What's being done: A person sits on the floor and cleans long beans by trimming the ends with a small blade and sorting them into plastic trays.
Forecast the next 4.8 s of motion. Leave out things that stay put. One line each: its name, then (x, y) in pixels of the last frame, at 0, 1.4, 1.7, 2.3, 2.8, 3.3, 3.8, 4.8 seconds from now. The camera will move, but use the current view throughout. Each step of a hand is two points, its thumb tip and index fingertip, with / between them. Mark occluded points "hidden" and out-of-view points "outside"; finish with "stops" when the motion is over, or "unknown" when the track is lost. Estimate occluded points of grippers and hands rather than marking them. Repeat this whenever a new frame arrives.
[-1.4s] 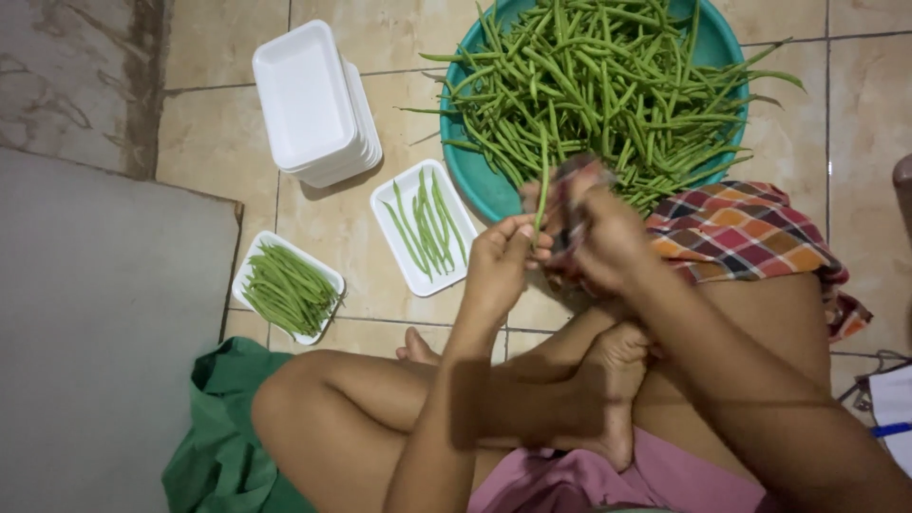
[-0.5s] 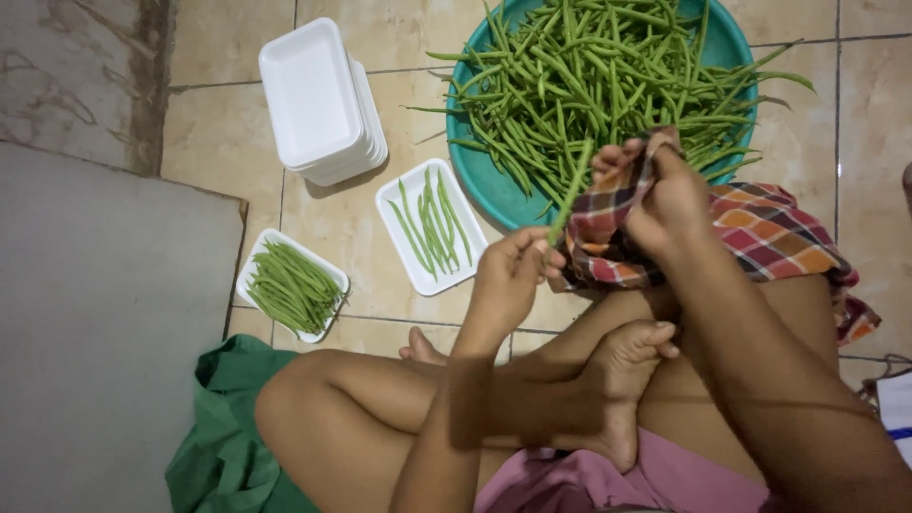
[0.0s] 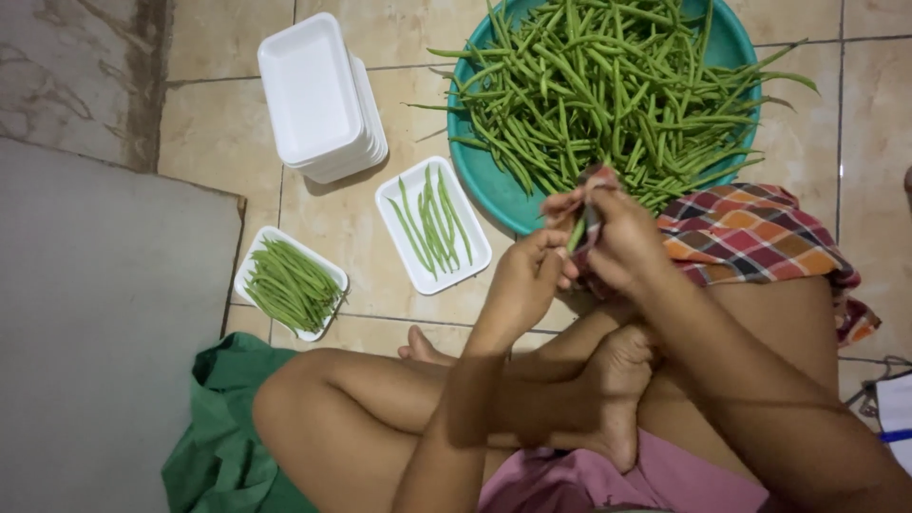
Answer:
plaid cloth: (720, 235) (702, 247) (691, 248) (690, 248) (696, 245) (699, 241) (711, 236) (712, 236)
green bean: (584, 217) (497, 214) (388, 211) (399, 217) hidden hidden hidden hidden
green bean: hidden hidden hidden hidden hidden (524, 182) (566, 198) (543, 188)
left hand: (557, 252)/(571, 242) (480, 201)/(487, 195) (366, 198)/(368, 192) (405, 221)/(410, 218) (521, 178)/(519, 186) (518, 193)/(515, 193) (556, 252)/(557, 253) (539, 248)/(554, 248)
right hand: (589, 189)/(585, 195) (535, 240)/(548, 264) (542, 247)/(556, 270) (534, 247)/(545, 268) (526, 265)/(540, 290) (578, 190)/(556, 188) (557, 210)/(562, 225) (546, 207)/(549, 234)

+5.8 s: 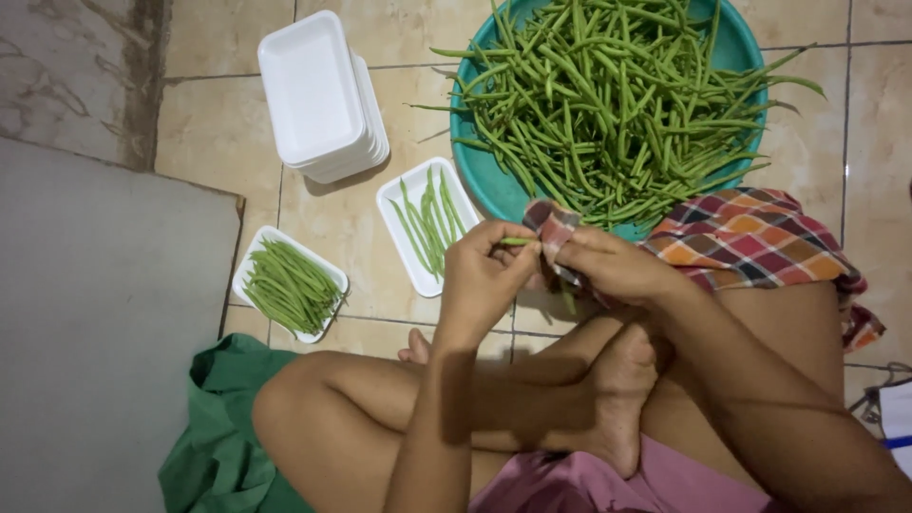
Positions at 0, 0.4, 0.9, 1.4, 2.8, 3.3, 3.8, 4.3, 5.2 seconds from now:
plaid cloth: (720, 239) (722, 242) (722, 240) (728, 235) (641, 241) (640, 243) (711, 241) (711, 241) (724, 237)
green bean: (546, 256) (588, 210) (608, 224) (554, 170) (378, 212) (405, 234) hidden hidden hidden
left hand: (534, 254)/(532, 242) (579, 259)/(558, 251) (582, 277)/(575, 281) (544, 248)/(534, 249) (398, 253)/(402, 267) (425, 274)/(421, 282) (499, 218)/(500, 228) (524, 189)/(523, 201) (585, 269)/(571, 273)
right hand: (549, 250)/(563, 276) (597, 185)/(583, 194) (641, 151)/(624, 165) (695, 128)/(670, 133) (679, 144)/(669, 156) (673, 150)/(662, 157) (648, 157)/(621, 155) (621, 168)/(600, 159) (583, 185)/(574, 201)

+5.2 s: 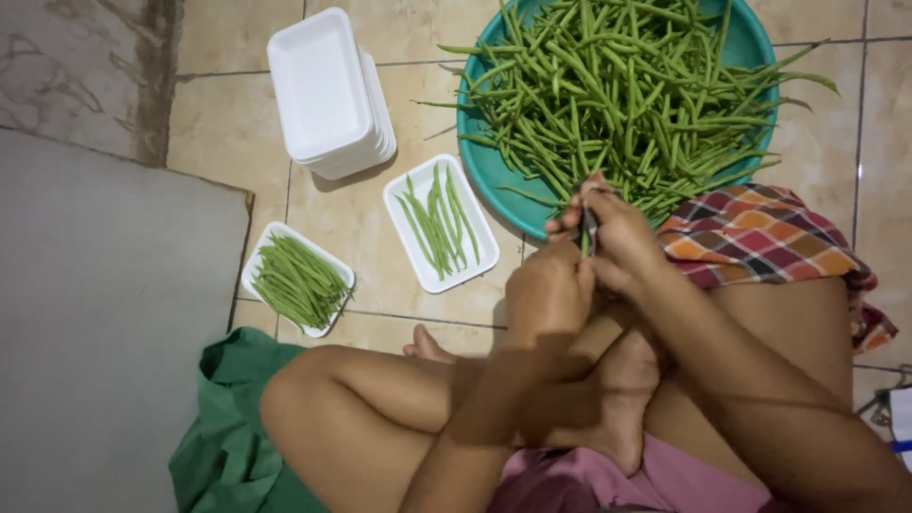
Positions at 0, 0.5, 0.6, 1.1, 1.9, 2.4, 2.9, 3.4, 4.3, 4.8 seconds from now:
plaid cloth: (730, 237) (749, 231) (743, 232) (740, 238) (740, 236) (738, 235) (736, 236) (753, 232) (739, 234) (646, 239)
green bean: (586, 214) (610, 209) (586, 197) (597, 203) (554, 258) (594, 184) (613, 212) (636, 219) (618, 221) (404, 228)
left hand: (589, 267)/(575, 272) (592, 290)/(602, 286) (575, 269)/(581, 270) (575, 257)/(584, 257) (522, 234)/(519, 233) (582, 251)/(577, 248) (603, 274)/(592, 270) (591, 287)/(586, 283) (574, 281)/(581, 288) (425, 278)/(428, 279)
right hand: (588, 184)/(579, 200) (718, 113)/(700, 120) (706, 118)/(676, 124) (600, 190)/(587, 205) (554, 266)/(562, 297) (579, 197)/(585, 226) (617, 172)/(605, 185) (725, 111)/(702, 124) (686, 135)/(666, 162) (694, 136)/(680, 159)

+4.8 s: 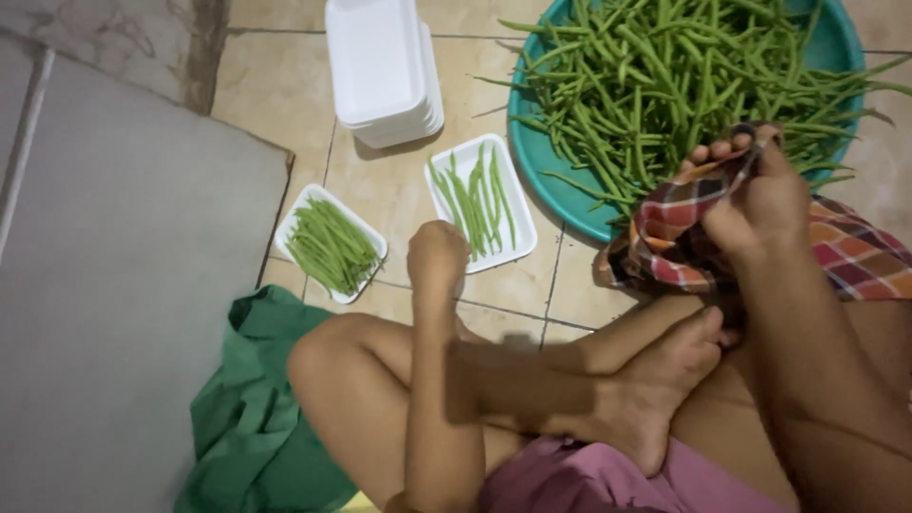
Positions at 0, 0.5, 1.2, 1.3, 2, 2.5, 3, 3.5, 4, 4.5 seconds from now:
plaid cloth: (698, 228) (693, 230) (703, 226) (702, 225) (783, 243) (798, 238) (797, 237) (808, 234) (809, 235) (801, 234)
green bean: (584, 190) (584, 190) (603, 191) (605, 191) (625, 193) (647, 167) (660, 185) (687, 203) (624, 144) (640, 170)
left hand: (461, 247)/(463, 249) (462, 241)/(472, 249) (576, 188)/(577, 188) (562, 192)/(567, 188) (622, 179)/(623, 160) (619, 233)/(621, 229) (640, 240)/(641, 237) (644, 264)/(647, 260) (623, 217)/(614, 210) (625, 232)/(623, 223)
right hand: (769, 122)/(750, 145) (769, 126)/(745, 150) (753, 128)/(728, 148) (758, 126)/(731, 144) (636, 182)/(630, 190) (629, 180)/(608, 179) (676, 151)/(662, 171) (774, 100)/(748, 129) (655, 173)/(617, 166) (648, 198)/(631, 204)

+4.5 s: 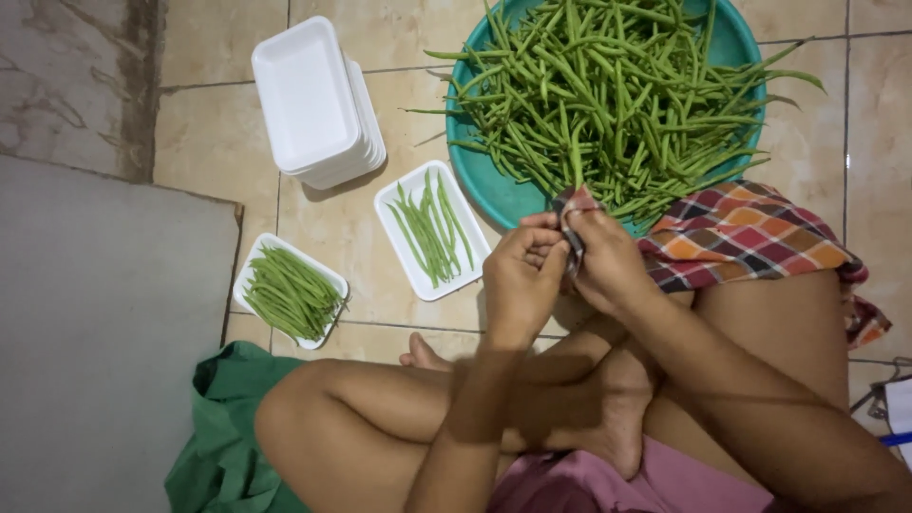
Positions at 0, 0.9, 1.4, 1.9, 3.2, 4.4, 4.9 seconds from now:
plaid cloth: (720, 234) (724, 237) (652, 230) (641, 236) (723, 234) (724, 240) (731, 235)
green bean: (576, 185) (581, 228) (575, 221) (426, 220) hidden hidden hidden
green bean: hidden hidden hidden hidden hidden (583, 169) (616, 198)
left hand: (564, 250)/(562, 241) (581, 252)/(573, 242) (554, 276)/(557, 274) (438, 245)/(445, 249) (543, 200)/(532, 208) (564, 232)/(557, 224) (584, 249)/(578, 245)
right hand: (581, 215)/(567, 222) (588, 190)/(581, 204) (667, 137)/(667, 148) (668, 147)/(651, 169) (663, 131)/(607, 137) (569, 198)/(567, 215) (679, 117)/(659, 139)

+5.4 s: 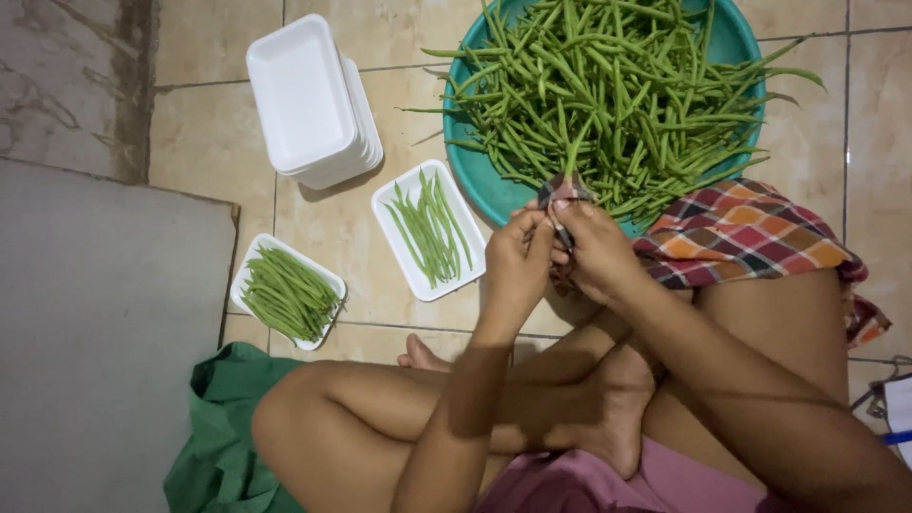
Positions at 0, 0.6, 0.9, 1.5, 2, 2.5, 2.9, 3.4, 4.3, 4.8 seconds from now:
green bean: (570, 164) (602, 229) (543, 247) (590, 178) (605, 179) (593, 172) (619, 201) (542, 175) (600, 204) (593, 186)
left hand: (544, 226)/(557, 226) (555, 263)/(553, 256) (526, 238)/(523, 230) (577, 249)/(575, 246) (590, 244)/(580, 239) (580, 241)/(585, 246) (585, 261)/(588, 269) (551, 234)/(569, 245) (570, 246)/(576, 263) (552, 253)/(559, 270)
right hand: (559, 188)/(557, 220) (702, 109)/(674, 130) (567, 234)/(571, 265) (592, 181)/(574, 190) (610, 163)/(593, 177) (591, 179)/(577, 193) (669, 121)/(646, 137) (596, 168)/(534, 180) (633, 144)/(611, 164) (696, 107)/(659, 113)

